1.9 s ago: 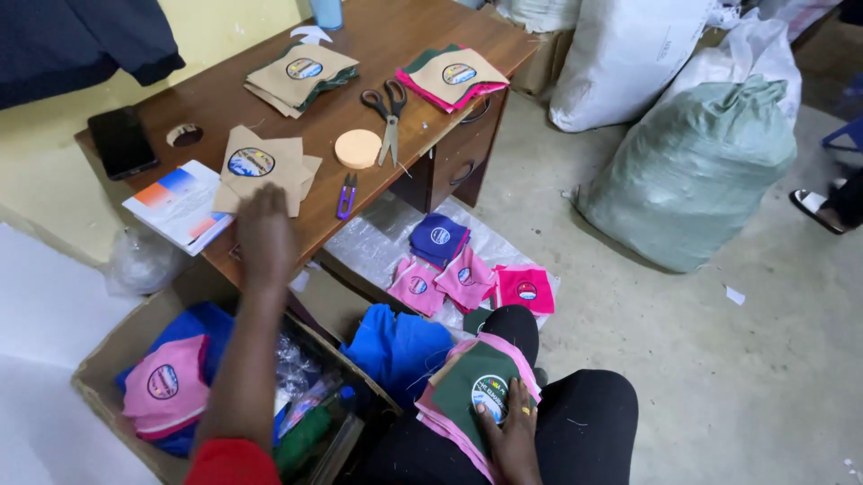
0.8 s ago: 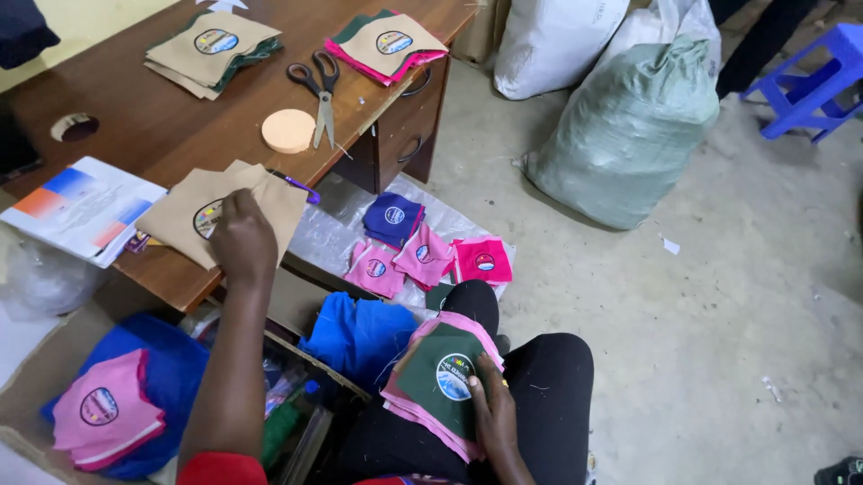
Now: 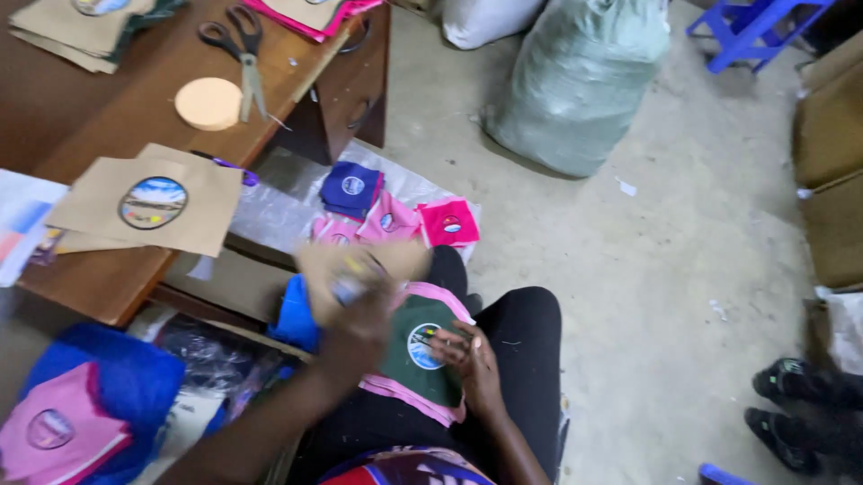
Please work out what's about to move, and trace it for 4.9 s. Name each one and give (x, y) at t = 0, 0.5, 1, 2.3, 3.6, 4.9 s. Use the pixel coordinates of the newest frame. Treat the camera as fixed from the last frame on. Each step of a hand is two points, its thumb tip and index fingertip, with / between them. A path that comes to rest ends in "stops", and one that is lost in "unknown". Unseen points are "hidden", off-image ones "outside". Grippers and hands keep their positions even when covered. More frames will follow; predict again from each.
tan fabric piece with round logo: (356, 279) (428, 341) (432, 342) (427, 325) hidden hidden
tan fabric piece with round logo: (151, 203) (151, 203) (151, 203) (465, 368) (426, 343) hidden
tan fabric piece with round logo: (89, 244) (89, 244) (89, 244) (89, 244) (89, 244) (426, 340)
left hand: (385, 313)/(392, 287) (462, 367)/(460, 362) (327, 288)/(338, 261) (422, 353)/(430, 354) (401, 296)/(412, 285) (430, 373)/(442, 356)
right hand: (477, 338)/(455, 324) (462, 354)/(460, 352) (461, 360)/(461, 352) (524, 337)/(470, 332) (451, 374)/(438, 342) (453, 356)/(456, 348)

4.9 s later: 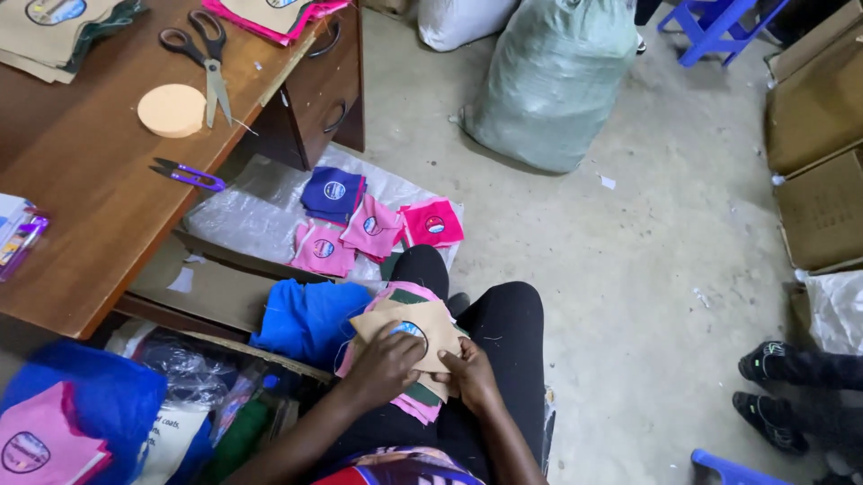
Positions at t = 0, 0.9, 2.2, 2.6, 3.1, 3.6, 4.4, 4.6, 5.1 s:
tan fabric piece with round logo: (409, 337) (405, 338) (388, 282) (396, 302) (396, 312) (409, 344) (412, 346) (406, 347) (404, 353)
stack of pink and green fabric pieces: (401, 354) (401, 354) (401, 354) (401, 354) (401, 354) (401, 354) (413, 354) stops
left hand: (415, 370)/(425, 352) (374, 359)/(402, 337) (421, 353)/(417, 340) (420, 347)/(413, 339) (409, 351)/(423, 331) (408, 365)/(410, 351) (349, 331)/(299, 296) (376, 358)/(338, 322) (317, 341)/(271, 323)
right hand: (438, 352)/(441, 345) (421, 355)/(411, 337) (429, 326)/(430, 340) (424, 341)/(427, 343) (409, 361)/(421, 335) (407, 375)/(428, 329) (411, 375)/(433, 328) stops

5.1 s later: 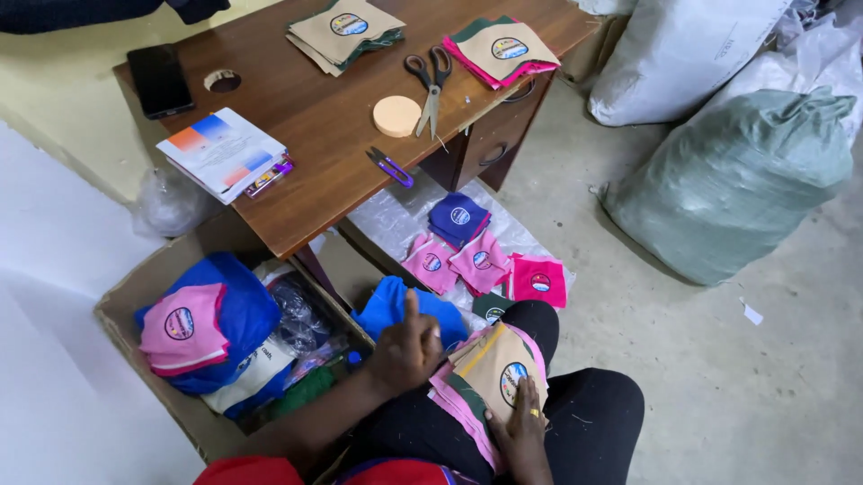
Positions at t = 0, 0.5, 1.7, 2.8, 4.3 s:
tan fabric piece with round logo: (507, 379) (506, 375) (507, 371) (508, 389) (339, 128)
stack of pink and green fabric pieces: (487, 392) (485, 390) (480, 388) (479, 403) (338, 140)
left hand: (434, 332)/(412, 299) (431, 364)/(380, 337) (496, 371)/(511, 353) (508, 380)/(516, 363) (322, 130)/(312, 111)
right hand: (487, 410)/(524, 376) (485, 408)/(520, 374) (481, 408)/(518, 374) (501, 406)/(542, 358) (501, 378)/(496, 370)

